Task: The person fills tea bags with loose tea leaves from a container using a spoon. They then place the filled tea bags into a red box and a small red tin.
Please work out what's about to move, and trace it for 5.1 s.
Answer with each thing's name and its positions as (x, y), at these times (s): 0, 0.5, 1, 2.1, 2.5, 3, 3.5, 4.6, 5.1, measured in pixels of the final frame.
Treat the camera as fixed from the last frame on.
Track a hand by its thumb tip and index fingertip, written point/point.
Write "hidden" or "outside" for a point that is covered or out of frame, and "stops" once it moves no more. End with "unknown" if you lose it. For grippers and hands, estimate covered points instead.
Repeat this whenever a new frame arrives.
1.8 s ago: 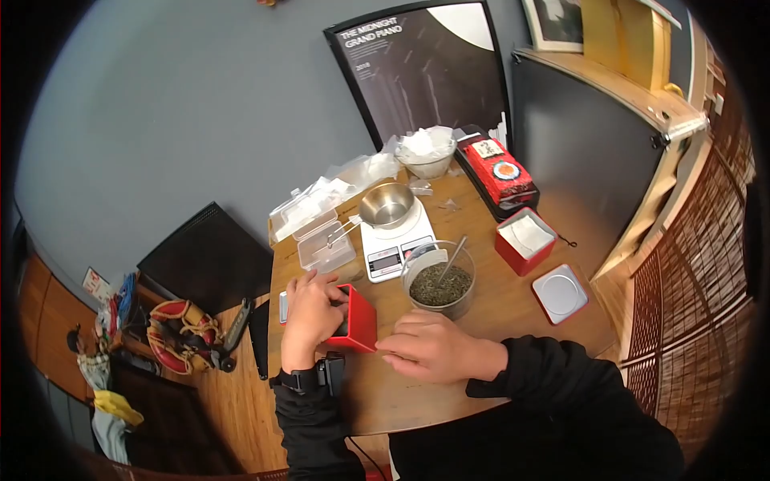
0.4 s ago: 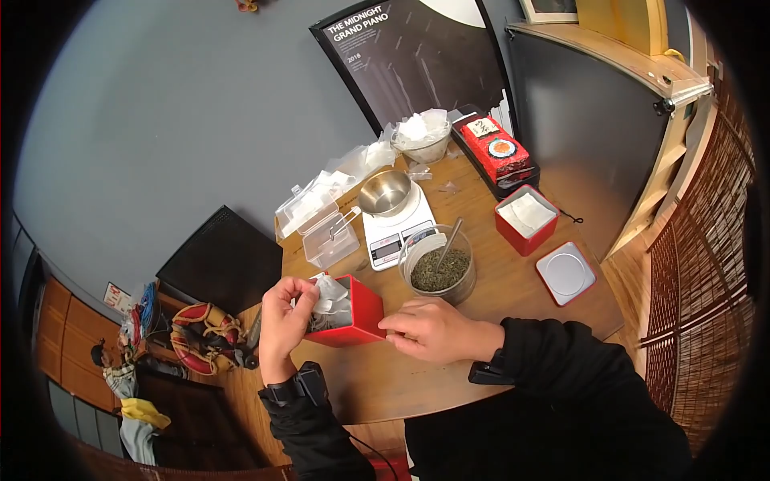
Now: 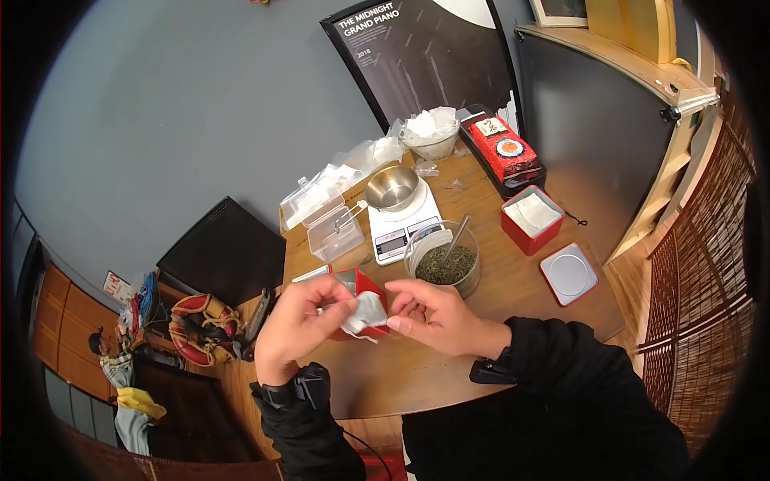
white drawstring tea bag: (366, 311) (396, 284) (397, 279) (398, 287) (396, 288) (396, 288) (406, 281) (466, 234) (428, 241)
left hand: (352, 304)/(351, 307) (392, 304)/(389, 293) (375, 284)/(369, 275) (378, 300)/(368, 295) (374, 302)/(368, 299) (376, 303)/(367, 299) (380, 291)/(376, 288) (420, 271)/(402, 241) (407, 243)/(400, 219)
right hand: (393, 325)/(389, 296) (410, 294)/(404, 280) (413, 289)/(407, 280) (411, 295)/(405, 283) (412, 294)/(405, 281) (413, 293)/(404, 278) (421, 284)/(414, 272) (483, 230)/(482, 220) (439, 240)/(436, 229)

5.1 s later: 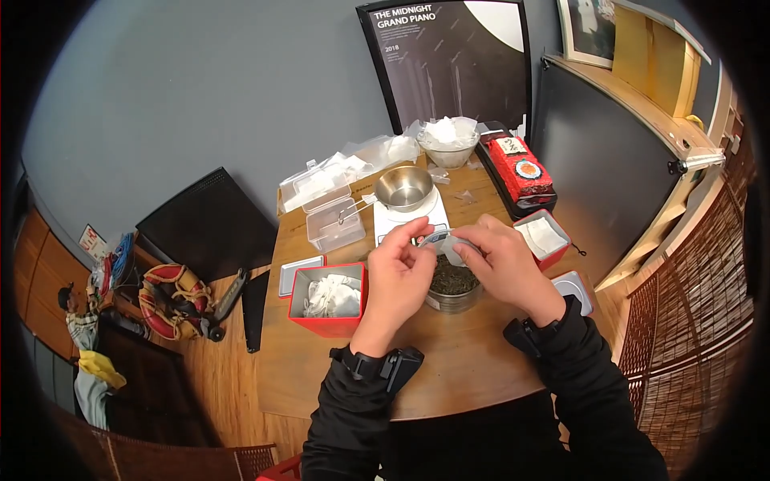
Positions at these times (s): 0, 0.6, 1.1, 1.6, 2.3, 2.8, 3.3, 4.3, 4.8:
white drawstring tea bag: (449, 248) (452, 262) (452, 256) (446, 263) (442, 260) (439, 259) (440, 255) (508, 228) (537, 233)
left hand: (427, 247)/(422, 220) (440, 256)/(439, 251) (436, 255)/(436, 247) (445, 264)/(440, 251) (433, 257)/(431, 251) (430, 256)/(430, 251) (431, 256)/(430, 251) (447, 273)/(450, 254) (443, 270)/(441, 253)
right hand: (461, 248)/(459, 237) (459, 258)/(456, 240) (466, 255)/(465, 245) (463, 259)/(461, 251) (466, 270)/(464, 239) (461, 273)/(471, 270) (463, 272)/(468, 262) (526, 225)/(524, 226) (549, 223)/(550, 227)

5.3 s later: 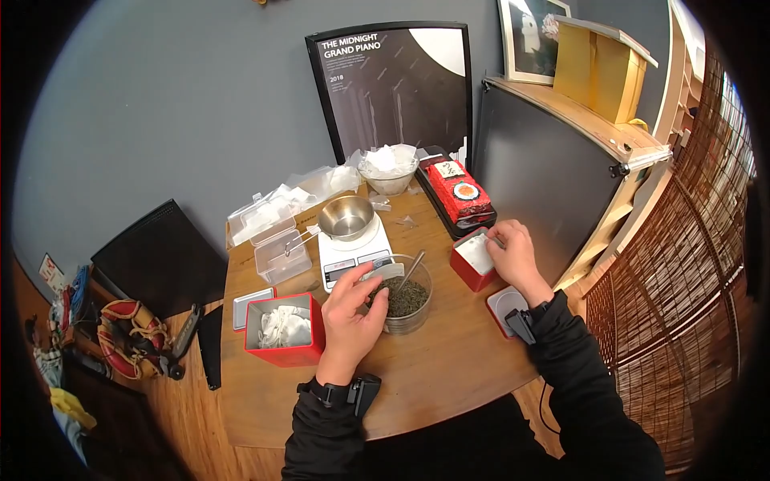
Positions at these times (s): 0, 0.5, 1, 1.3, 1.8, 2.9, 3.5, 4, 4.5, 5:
white drawstring tea bag: hidden hidden hidden hidden hidden (388, 291) (394, 273) (393, 281) (393, 282) (391, 287)
left hand: (383, 293)/(379, 277) (383, 294)/(379, 280) (308, 307)/(304, 306) (284, 324)/(284, 310) (290, 320)/(289, 313) (371, 281)/(370, 277) (373, 286)/(365, 267) (372, 290)/(366, 276) (371, 292)/(369, 284) (376, 302)/(371, 300)
right hand: (488, 244)/(491, 240) (478, 255)/(478, 248) (416, 270)/(419, 261) (405, 275)/(407, 270) (409, 281)/(412, 278) (398, 305)/(389, 283) (409, 288)/(401, 270) (408, 292)/(401, 273) stops

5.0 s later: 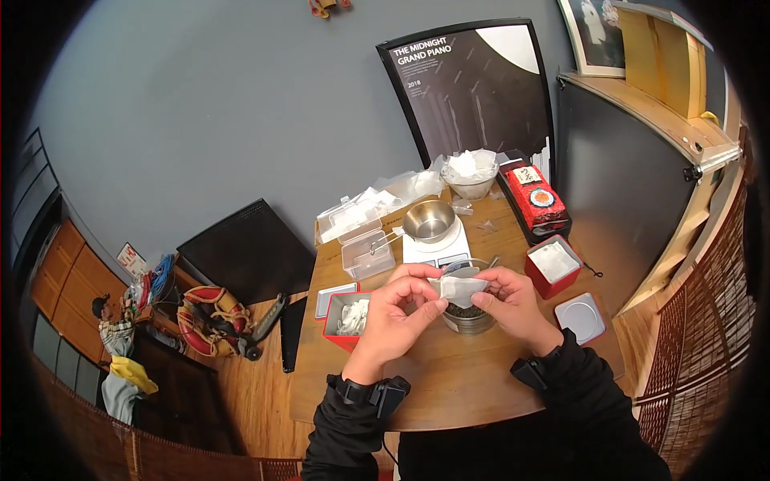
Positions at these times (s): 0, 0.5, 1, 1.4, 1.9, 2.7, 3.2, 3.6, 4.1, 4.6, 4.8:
white drawstring tea bag: (458, 290) (457, 290) (463, 274) (477, 267) (483, 273) (471, 282) (467, 285) (469, 285) (482, 268) (478, 269) (475, 270)
left hand: (442, 303)/(438, 300) (445, 306)/(437, 290) (450, 278)/(453, 282) (461, 288)/(452, 271) (449, 302)/(440, 283) (443, 300)/(437, 287) (443, 300)/(438, 288) (445, 301)/(439, 289) (449, 302)/(447, 297) (456, 303)/(455, 293) (456, 302)/(457, 287)
right hand: (474, 298)/(470, 279) (477, 295)/(471, 278) (478, 290)/(477, 260) (492, 275)/(494, 247) (491, 278)/(488, 256) (485, 284)/(477, 275) (482, 285)/(477, 277) (486, 282)/(481, 273) (495, 271)/(497, 252) stops

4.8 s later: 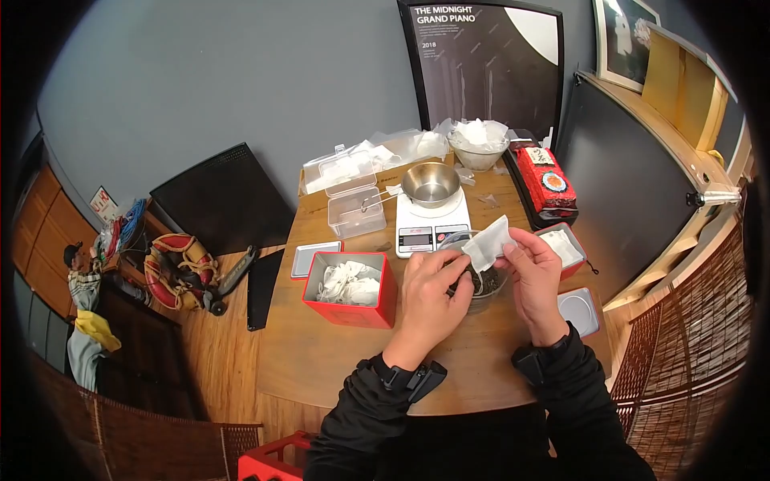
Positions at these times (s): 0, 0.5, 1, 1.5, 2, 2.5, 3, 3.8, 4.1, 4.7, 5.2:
left hand: (463, 277)/(466, 260) (478, 272)/(477, 245) (492, 257)/(489, 233) (498, 259)/(495, 237) (490, 264)/(491, 247) (493, 276)/(494, 259) (482, 243)/(480, 241) (481, 236)/(486, 241) (471, 248)/(465, 225) (488, 241)/(489, 217) (480, 248)/(480, 242)
right hand: (508, 245)/(508, 229) (505, 248)/(499, 238) (510, 248)/(496, 250) (510, 250)/(495, 253) (507, 251)/(494, 254) (509, 250)/(495, 252) (522, 243)/(495, 238) (513, 248)/(503, 237) stops

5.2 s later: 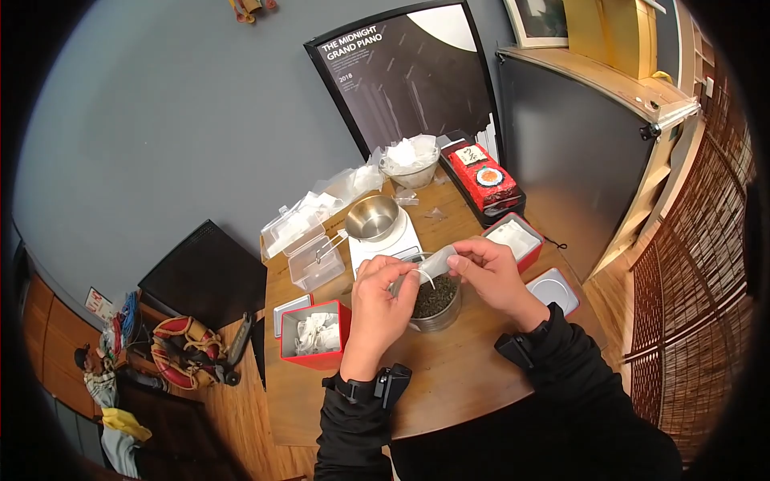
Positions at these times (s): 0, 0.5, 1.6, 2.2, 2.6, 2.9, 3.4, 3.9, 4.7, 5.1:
white drawstring tea bag: (434, 263) (432, 279) (428, 273) (429, 270) (447, 257) (502, 221) (448, 263) (449, 272) (516, 219) (516, 233)
left hand: (413, 274)/(413, 268) (419, 291)/(418, 288) (408, 286)/(410, 285) (407, 285)/(406, 280) (405, 289)/(404, 273) (403, 288)/(400, 273) (393, 286)/(393, 272) (391, 283)/(391, 271) (396, 283)/(394, 272) (398, 284)/(396, 274)
right hand: (451, 261)/(445, 254) (439, 270)/(438, 262) (443, 263)/(443, 259) (443, 271)/(440, 260) (463, 253)/(457, 246) (512, 222)/(508, 216) (462, 264)/(458, 258) (465, 272)/(462, 267) (539, 218)/(535, 212) (535, 230)/(527, 225)

